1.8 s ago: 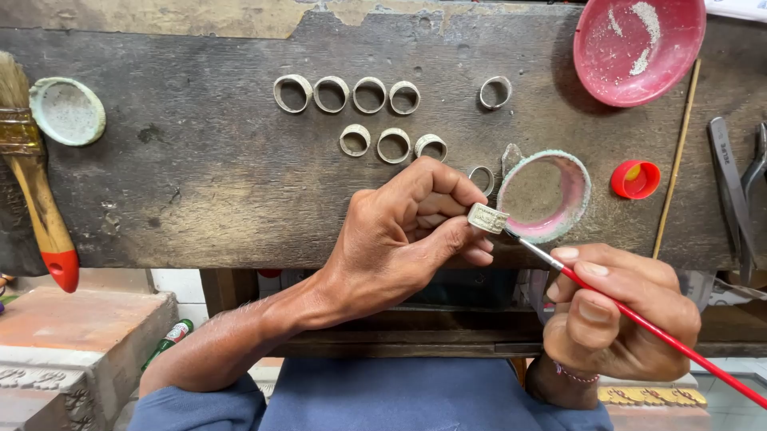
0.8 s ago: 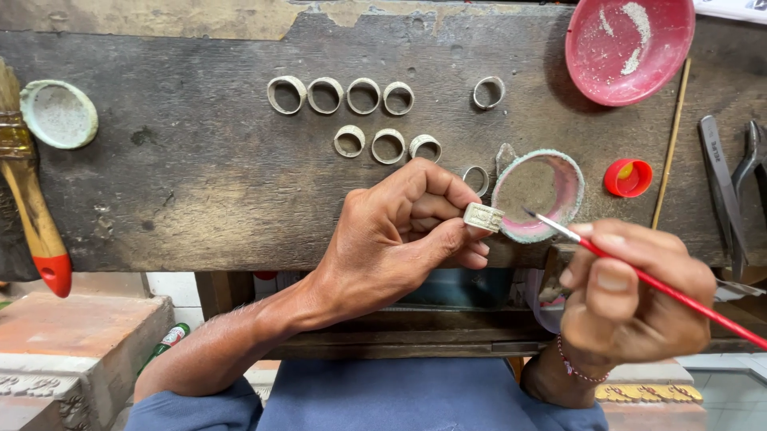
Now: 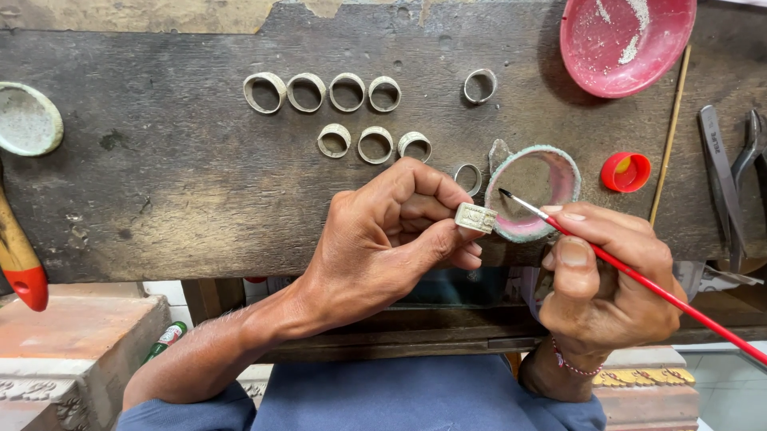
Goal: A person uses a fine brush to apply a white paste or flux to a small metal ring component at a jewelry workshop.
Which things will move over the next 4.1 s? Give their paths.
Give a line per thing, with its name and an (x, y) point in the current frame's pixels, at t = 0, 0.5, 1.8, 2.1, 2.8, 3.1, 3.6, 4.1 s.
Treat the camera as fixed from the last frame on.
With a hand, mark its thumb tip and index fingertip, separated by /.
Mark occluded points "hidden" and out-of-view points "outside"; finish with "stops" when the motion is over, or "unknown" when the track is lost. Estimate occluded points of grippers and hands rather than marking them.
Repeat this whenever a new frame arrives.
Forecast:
fine red-handled brush: (635, 277) (648, 301) (631, 321) (629, 317) (630, 325) (631, 321) stops
right hand: (576, 233)/(573, 222) (616, 278)/(618, 263) (588, 284)/(587, 275) (587, 281)/(588, 273) (593, 294)/(593, 282) (589, 292)/(596, 279) (590, 284)/(595, 275) (587, 281)/(589, 271)

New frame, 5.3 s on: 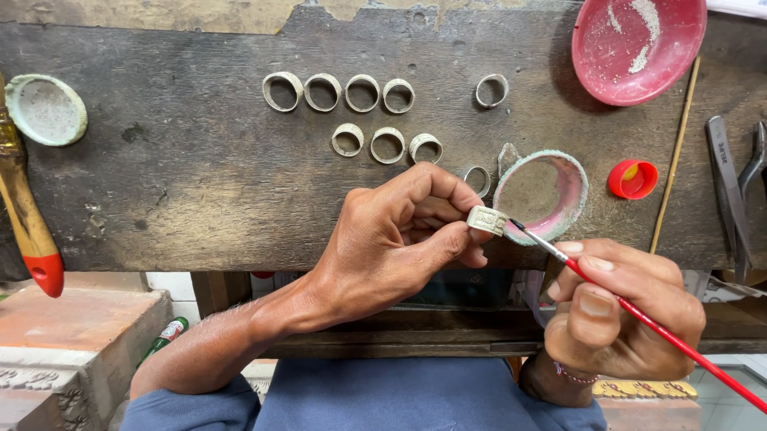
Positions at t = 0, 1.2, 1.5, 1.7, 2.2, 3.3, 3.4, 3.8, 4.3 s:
patterned whitish metal ring: (487, 220) (487, 217) (485, 220) (482, 218) (472, 222) (472, 229) stops
fine red-handled brush: (639, 315) (634, 315) (644, 315) (644, 321) (650, 328) (617, 357) stops
right hand: (600, 284)/(600, 274) (600, 284)/(600, 274) (614, 292)/(616, 271) (607, 292)/(610, 269) (615, 292)/(613, 269) (587, 320)/(592, 314) (587, 321)/(592, 317) (581, 321)/(585, 313) (579, 320)/(586, 312)

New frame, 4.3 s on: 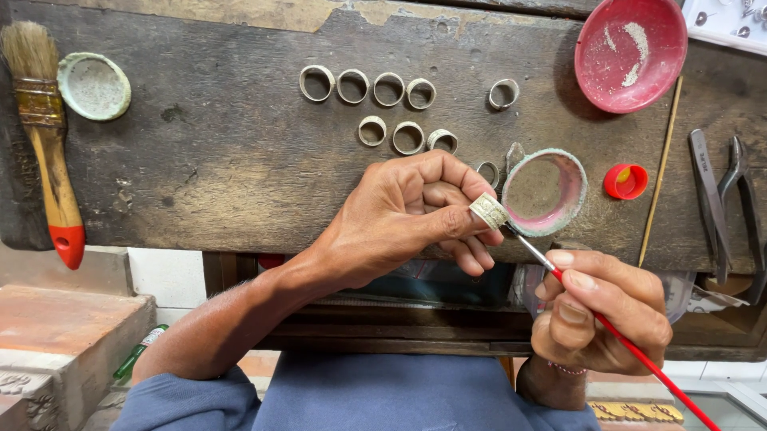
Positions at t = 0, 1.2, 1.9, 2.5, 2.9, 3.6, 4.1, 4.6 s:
patterned whitish metal ring: (489, 211) (486, 212) (487, 212) (487, 212) (489, 214) (497, 240) (497, 258) (506, 264)
fine red-handled brush: (612, 329) (606, 321) (599, 317) (600, 317) (606, 319) (567, 273) (565, 282) (564, 290)
left hand: (484, 212)/(487, 207) (476, 209)/(485, 195) (481, 210)/(485, 197) (482, 209)/(486, 196) (481, 214)/(488, 200) (488, 236)/(499, 231) (498, 249)/(504, 245) (499, 264)/(505, 249)
right hand: (582, 298)/(588, 292) (585, 292)/(588, 292) (576, 286)/(575, 285) (576, 283)/(576, 285) (587, 297)/(589, 295) (523, 259)/(532, 244) (518, 275)/(525, 261) (520, 289)/(528, 274)

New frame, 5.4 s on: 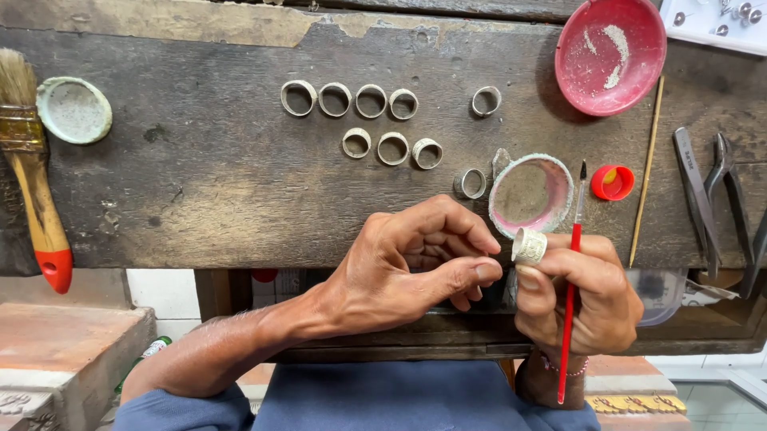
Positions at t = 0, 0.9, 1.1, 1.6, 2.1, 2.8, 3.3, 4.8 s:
patterned whitish metal ring: (529, 245) (520, 242) (507, 232) (491, 216) (490, 210) (483, 200) stops
fine red-handled brush: (572, 283) (562, 281) (566, 280) (622, 297) (637, 272) (622, 261) (621, 261) (623, 305)
left hand: (494, 273)/(491, 252) (494, 270)/(509, 242) (489, 259)/(500, 244) (479, 243)/(485, 233) (478, 236)/(484, 230) (476, 228)/(475, 219) (479, 228)/(477, 219) (484, 232)/(477, 223)
right hand: (529, 266)/(544, 259) (528, 268)/(534, 252) (531, 259)/(535, 251) (602, 278)/(620, 230) (600, 243)/(604, 237) (575, 230)/(578, 226) (575, 234)/(574, 228) (575, 273)/(581, 265)

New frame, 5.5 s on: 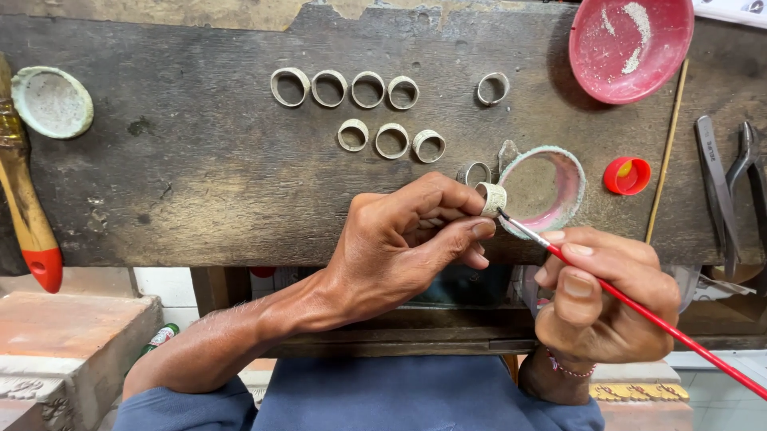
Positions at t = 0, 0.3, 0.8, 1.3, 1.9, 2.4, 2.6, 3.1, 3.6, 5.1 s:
fine red-handled brush: (633, 305) (631, 303) (631, 307) (629, 308) (629, 304) (628, 303) (628, 305) (631, 297) (624, 295) (641, 276)
right hand: (582, 263)/(583, 258) (584, 265)/(586, 257) (585, 268)/(588, 264) (579, 265)/(579, 264) (587, 268)/(593, 264) (585, 266)/(586, 264) (581, 268)/(585, 264) (595, 276)/(600, 262) (583, 270)/(586, 257) (593, 243)/(594, 236)

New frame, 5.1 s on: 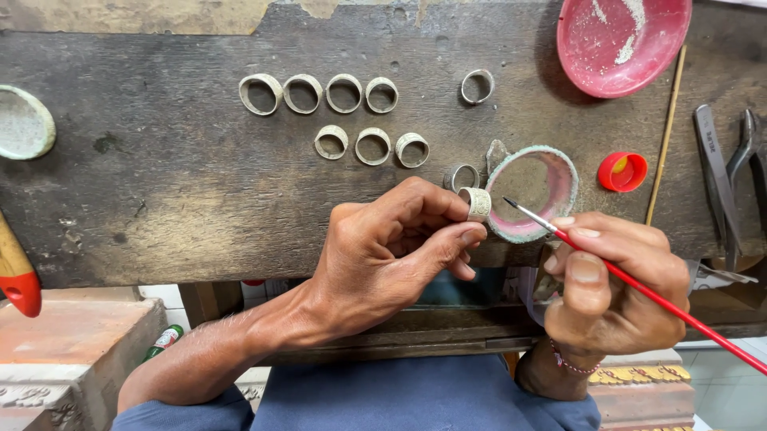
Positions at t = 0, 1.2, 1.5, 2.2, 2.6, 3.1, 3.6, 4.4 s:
fine red-handled brush: (635, 284) (620, 318) (616, 313) (617, 315) (647, 266) (640, 250) (643, 256) (626, 299)
right hand: (585, 250)/(586, 241) (575, 271)/(581, 264) (572, 260)/(575, 260) (576, 267)/(578, 264) (600, 233)/(601, 221) (587, 218)/(587, 212) (602, 232)/(600, 224) (586, 279)/(590, 258)

